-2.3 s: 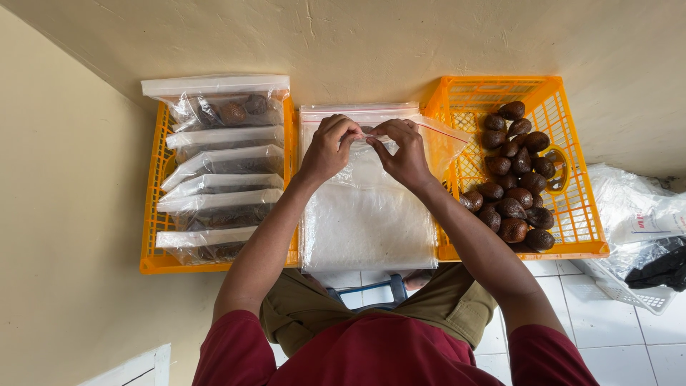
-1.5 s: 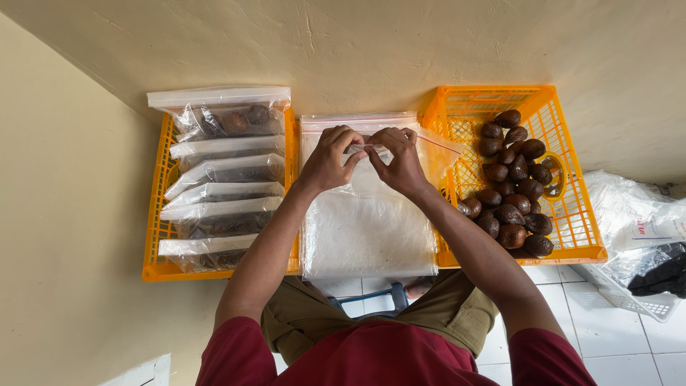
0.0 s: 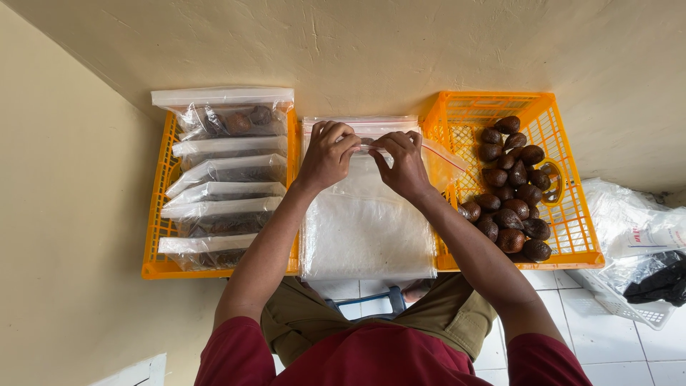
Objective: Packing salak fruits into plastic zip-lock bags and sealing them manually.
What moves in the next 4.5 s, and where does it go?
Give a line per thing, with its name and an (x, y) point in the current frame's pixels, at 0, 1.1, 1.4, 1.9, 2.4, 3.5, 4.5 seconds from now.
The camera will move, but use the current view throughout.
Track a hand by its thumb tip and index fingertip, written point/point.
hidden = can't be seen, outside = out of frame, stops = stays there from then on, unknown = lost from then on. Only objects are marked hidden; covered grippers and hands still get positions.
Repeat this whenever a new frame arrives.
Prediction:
left hand: (357, 145)/(358, 146) (367, 150)/(364, 148) (362, 146)/(360, 147) (361, 146)/(358, 148) (363, 150)/(362, 149) (368, 155)/(365, 150) (370, 157)/(367, 149)

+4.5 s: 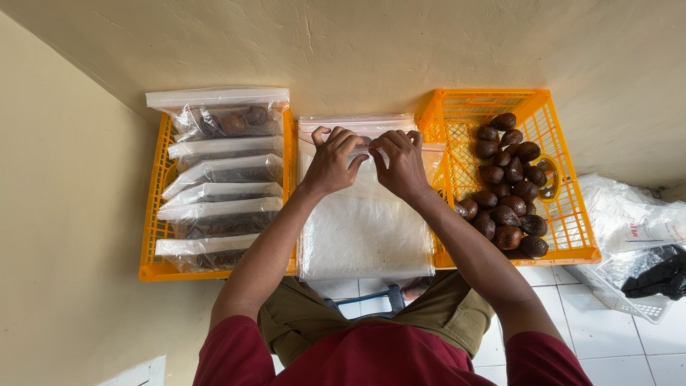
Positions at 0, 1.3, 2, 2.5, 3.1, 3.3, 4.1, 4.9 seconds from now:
left hand: (367, 155)/(363, 148) (369, 151)/(365, 150) (375, 157)/(369, 152) (370, 152)/(369, 155) (370, 150)/(366, 150) (376, 157)/(372, 152) (375, 154)/(373, 148) (380, 146)/(378, 147)
right hand: (373, 152)/(372, 149) (378, 154)/(376, 152) (378, 152)/(378, 151) (379, 156)/(379, 155) (386, 152)/(386, 149) (384, 155)/(383, 153) (388, 152)/(386, 149) (395, 151)/(394, 148)

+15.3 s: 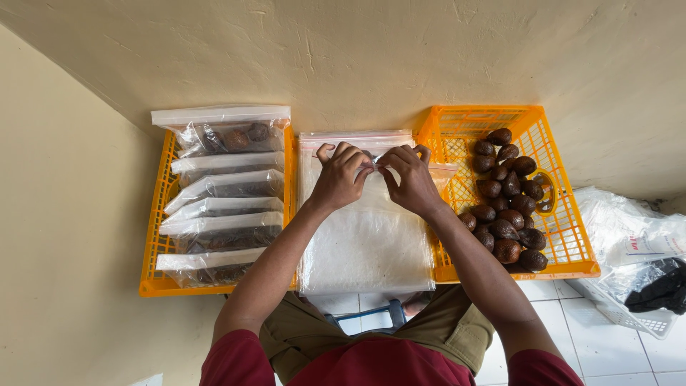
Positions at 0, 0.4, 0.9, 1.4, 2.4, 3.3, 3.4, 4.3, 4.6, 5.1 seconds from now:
empty clear zip-lock bag with red seal: (375, 189) (374, 188) (376, 188) (379, 187) (378, 190) (381, 188) (382, 187) (389, 188) (374, 173) (377, 156)
left hand: (371, 169)/(368, 166) (371, 169)/(368, 167) (372, 171)/(367, 163) (369, 172)/(367, 168) (370, 173)/(367, 168) (375, 170)/(368, 165) (370, 164)/(363, 160) (342, 151)/(339, 152) (312, 133)/(307, 136) (289, 128)/(286, 129)
right hand: (381, 170)/(380, 168) (378, 172)/(376, 168) (379, 171)/(378, 169) (381, 171)/(380, 170) (378, 178)/(376, 171) (378, 171)/(376, 169) (383, 166)/(381, 164) (364, 160)/(369, 158) (428, 157)/(435, 158) (472, 150)/(467, 142)

